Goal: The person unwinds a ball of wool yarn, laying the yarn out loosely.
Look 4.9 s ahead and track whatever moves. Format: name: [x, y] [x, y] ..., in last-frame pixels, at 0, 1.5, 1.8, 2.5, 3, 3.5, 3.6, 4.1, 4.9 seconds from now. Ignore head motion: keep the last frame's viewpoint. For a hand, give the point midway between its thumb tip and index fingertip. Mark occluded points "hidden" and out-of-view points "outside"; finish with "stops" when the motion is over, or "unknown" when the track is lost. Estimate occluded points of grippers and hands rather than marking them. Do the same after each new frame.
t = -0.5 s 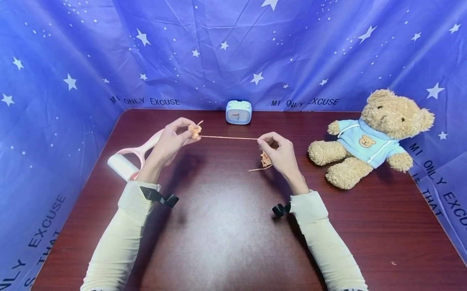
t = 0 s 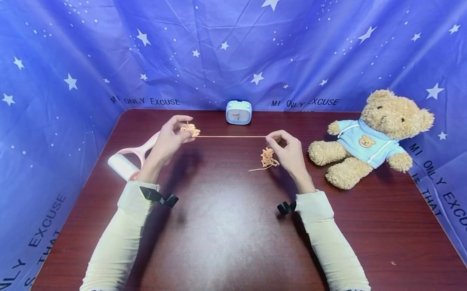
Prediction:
orange wool yarn: [231, 137] [242, 128] [243, 128] [231, 141] [229, 147] [225, 145] [220, 143] [218, 133] [233, 126]
left hand: [195, 126] [181, 123] [178, 120] [195, 123] [200, 126] [204, 128] [204, 128] [201, 128] [193, 127]
right hand: [271, 138] [309, 131] [307, 132] [276, 146] [269, 141] [234, 140] [227, 140] [229, 134] [276, 122]

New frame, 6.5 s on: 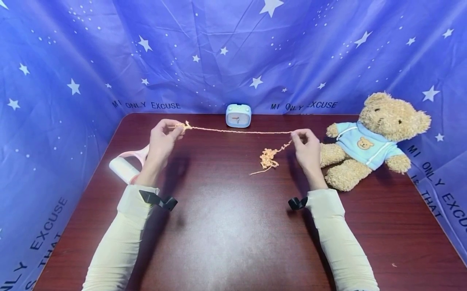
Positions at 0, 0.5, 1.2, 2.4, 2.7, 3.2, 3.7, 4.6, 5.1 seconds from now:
orange wool yarn: [239, 132] [233, 143] [229, 151] [228, 130] [231, 128] [237, 127] [243, 126] [245, 131] [236, 142]
left hand: [184, 125] [192, 130] [200, 134] [199, 134] [197, 134] [196, 134] [192, 132] [185, 129] [190, 129]
right hand: [297, 132] [274, 149] [250, 142] [250, 126] [266, 124] [287, 120] [304, 121] [311, 124] [283, 142]

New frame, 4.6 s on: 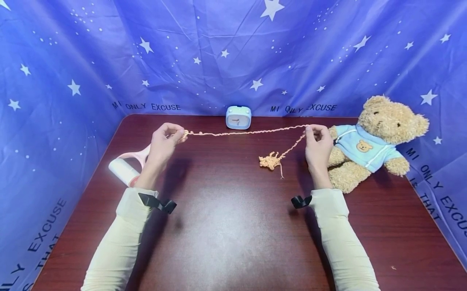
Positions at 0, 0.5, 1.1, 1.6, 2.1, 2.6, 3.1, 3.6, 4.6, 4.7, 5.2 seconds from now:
orange wool yarn: [245, 133] [236, 144] [235, 151] [232, 154] [219, 147] [217, 142] [229, 134] [236, 132] stops
left hand: [185, 130] [190, 130] [195, 131] [198, 132] [200, 133] [198, 133] [193, 131] [192, 131] [194, 131] [191, 130] [183, 126]
right hand: [311, 126] [283, 144] [274, 152] [262, 146] [223, 146] [225, 144] [256, 134] [281, 128] [288, 129] [288, 130] [287, 135]

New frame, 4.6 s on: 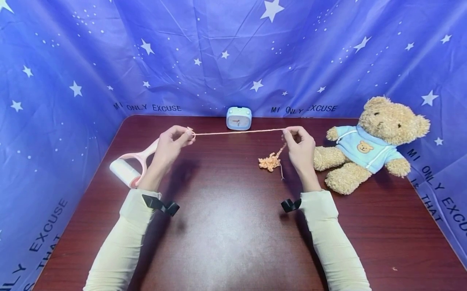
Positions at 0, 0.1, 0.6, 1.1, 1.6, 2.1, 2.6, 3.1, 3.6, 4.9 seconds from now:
orange wool yarn: [238, 132] [238, 132] [235, 132] [234, 134] [232, 142] [231, 153] [226, 153] [227, 141] [238, 142] [236, 153]
left hand: [194, 132] [191, 131] [184, 127] [177, 124] [175, 121] [185, 124] [187, 124] [187, 125] [202, 136] [214, 148]
right hand: [288, 130] [288, 131] [287, 136] [287, 140] [282, 149] [273, 149] [239, 157] [254, 149] [273, 145] [256, 156]

